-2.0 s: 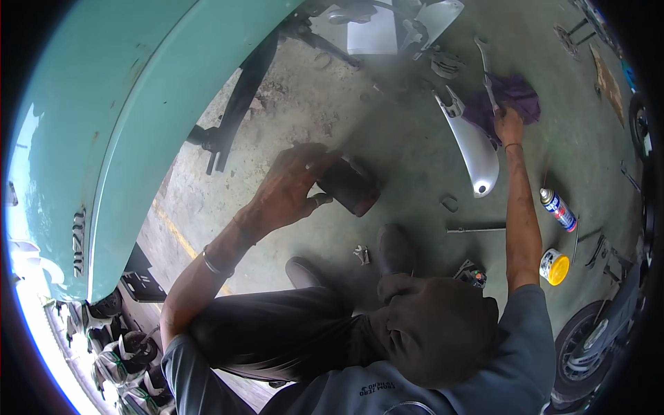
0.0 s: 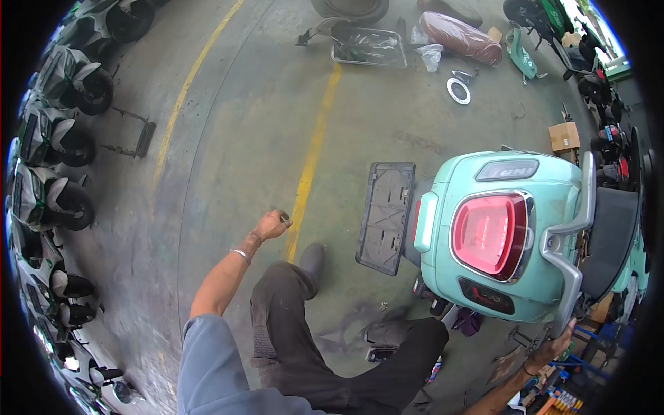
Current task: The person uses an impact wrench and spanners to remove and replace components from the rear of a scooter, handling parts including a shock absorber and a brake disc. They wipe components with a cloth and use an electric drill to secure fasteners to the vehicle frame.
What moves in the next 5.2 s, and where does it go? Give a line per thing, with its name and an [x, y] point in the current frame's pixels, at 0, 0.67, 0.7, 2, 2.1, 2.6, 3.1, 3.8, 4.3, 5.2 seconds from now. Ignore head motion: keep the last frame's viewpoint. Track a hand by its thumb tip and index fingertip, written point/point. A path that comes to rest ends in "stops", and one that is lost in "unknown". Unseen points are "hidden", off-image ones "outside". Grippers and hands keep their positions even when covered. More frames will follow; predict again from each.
black cordless impact wrench: hidden hidden hidden hidden hidden hidden hidden [472, 331] [455, 305] [462, 312]
curved dusty mudguard with bracket: [322, 29] [322, 29] [322, 29] [308, 8] [303, 2] [270, 58] [229, 124] [324, 271] [377, 254] [397, 220]
small chrome socket: hidden hidden hidden hidden [370, 61] [336, 155] [386, 299] [417, 404] hidden hidden
left hand: [288, 222]/[283, 217] [212, 248]/[212, 251] [209, 231]/[209, 235] [304, 4]/[305, 11] outside/[299, 7] [257, 40]/[264, 47] [226, 123]/[230, 130] [328, 281]/[324, 280] [380, 270]/[375, 266] [414, 229]/[409, 223]
right hand: [558, 329]/[572, 320] [555, 319]/[554, 321] [568, 306]/[567, 308] [379, 65]/[387, 66] [369, 59]/[374, 62] [329, 145]/[333, 152] [227, 362]/[232, 364] [421, 398]/[420, 396] [440, 308]/[454, 302] [454, 317]/[467, 310]

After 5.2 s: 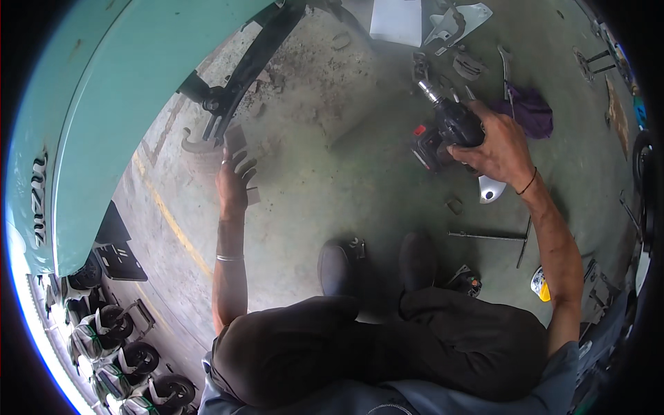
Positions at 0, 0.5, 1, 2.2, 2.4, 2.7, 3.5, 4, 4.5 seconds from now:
black cordless impact wrench: [450, 127] [440, 126] [442, 127] [509, 183] stops
curved dusty mudguard with bracket: [216, 166] [225, 158] [225, 165] [234, 165] [234, 165] [227, 151] [138, 147] [133, 114] [142, 106]
left hand: [220, 152]/[229, 148] [251, 162]/[248, 153] [216, 196]/[225, 177] [221, 183]/[222, 148] [213, 183]/[221, 139] [224, 183]/[216, 132] [141, 151]/[124, 124] [124, 84]/[124, 72] [133, 67]/[132, 57]
right hand: [454, 152]/[465, 109] [445, 149]/[454, 103] [446, 156]/[464, 111] [405, 175]/[405, 157] [409, 173]/[408, 156] [414, 174]/[416, 160] [397, 160]/[399, 144] [392, 153]/[394, 136] [378, 131]/[382, 115]

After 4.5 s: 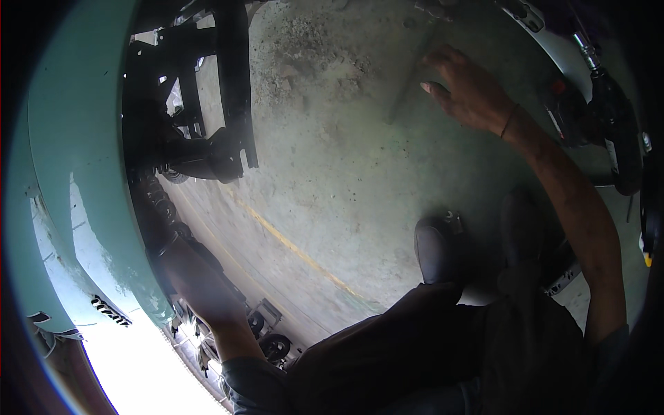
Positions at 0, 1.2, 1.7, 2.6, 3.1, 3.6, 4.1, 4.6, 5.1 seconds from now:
curved dusty mudguard with bracket: [187, 161] [160, 172] [156, 176] [176, 114] [187, 85] [193, 76] [173, 89] [162, 88] [165, 91]
left hand: [156, 141]/[150, 133] [147, 136]/[142, 130] [142, 136]/[138, 131] [181, 83]/[180, 75] [178, 71]/[184, 69] [195, 76]/[186, 64] [173, 75]/[182, 69] [159, 87]/[163, 76] [161, 89]/[170, 75]
right hand: [431, 83]/[427, 62] [160, 58]/[170, 41] [154, 62]/[166, 45] [165, 45]/[177, 24] outside outside outside outside [205, 7]/[184, 4]

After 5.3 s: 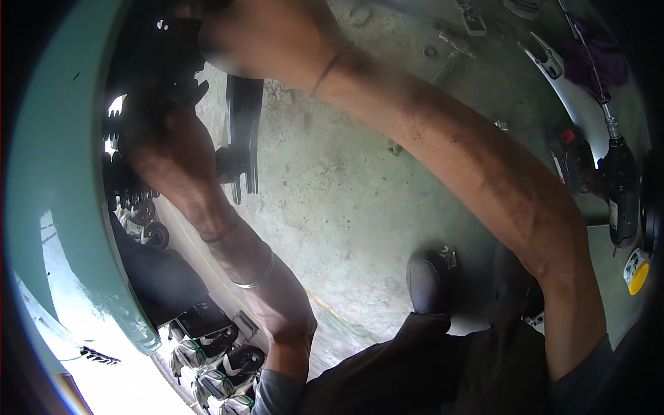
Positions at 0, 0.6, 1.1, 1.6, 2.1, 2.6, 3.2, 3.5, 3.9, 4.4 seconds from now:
left hand: [157, 97]/[169, 79] [165, 98]/[171, 75] [169, 98]/[172, 70] [168, 100]/[172, 72] [171, 95]/[173, 78] [168, 103]/[163, 74] [175, 94]/[170, 82] [172, 92]/[168, 76] [169, 94]/[173, 83] [186, 90]/[194, 72]
right hand: [210, 4]/outside [214, 8]/outside [200, 17]/[176, 9] [195, 29]/[174, 2] [182, 26]/outside [188, 57]/[183, 38] [183, 52]/[190, 44] [186, 49]/[187, 26] [311, 1]/outside [488, 32]/[490, 27]

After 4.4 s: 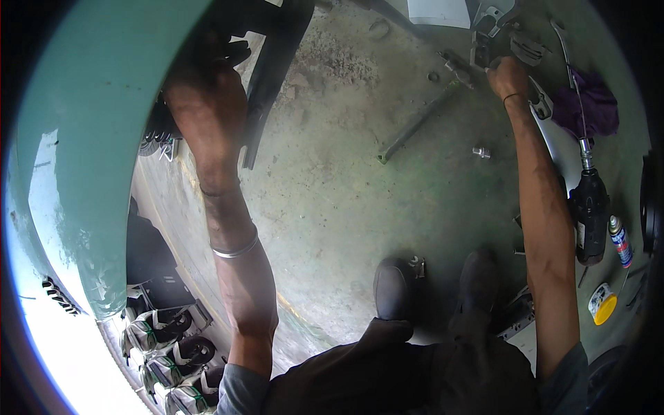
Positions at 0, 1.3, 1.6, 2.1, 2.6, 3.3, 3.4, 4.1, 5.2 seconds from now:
curved dusty mudguard with bracket: [202, 57] [213, 58] [216, 58] [214, 57] [213, 57] [214, 56] [214, 57] [220, 55] [219, 63]
left hand: [222, 53]/[231, 40] [214, 55]/[224, 39] [215, 47]/[221, 34] [211, 52]/[216, 35] [209, 60]/[214, 35] [206, 66]/[213, 33] [205, 66]/[213, 33] [216, 51]/[226, 30] [216, 45]/[219, 40]
right hand: [490, 70]/[493, 66] [457, 62]/[463, 41] [450, 67]/[436, 50] [442, 67]/[431, 60] [433, 73]/[425, 65] [486, 58]/[498, 44] [488, 62]/[499, 47] [453, 52]/[452, 44] [469, 95]/[468, 91]

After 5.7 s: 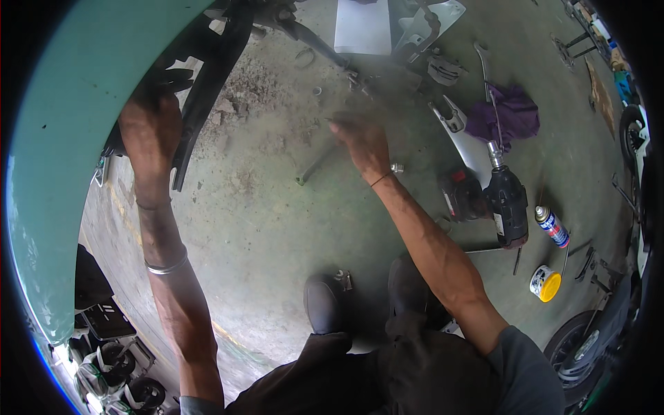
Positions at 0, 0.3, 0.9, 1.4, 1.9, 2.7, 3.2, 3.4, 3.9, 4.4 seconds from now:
curved dusty mudguard with bracket: [161, 81] [159, 82] [160, 82] [154, 72] [152, 72] [142, 76] [147, 68] [142, 67] [141, 66] [131, 66]
left hand: [161, 61]/[166, 55] [159, 62]/[164, 55] [159, 65]/[164, 56] [154, 66]/[160, 53] [158, 63]/[171, 50] [169, 73]/[176, 59] [160, 69]/[170, 61] [156, 66]/[161, 60] [156, 69]/[158, 58] [151, 79]/[141, 56]
right hand: [335, 125]/[336, 120] [337, 132]/[339, 128] [328, 100]/[330, 94] [280, 75]/[274, 72] [177, 44]/[167, 44] [180, 64]/[175, 56] [180, 55]/[175, 47] [179, 54]/[177, 43] [174, 57]/[180, 41] [173, 64]/[176, 50]

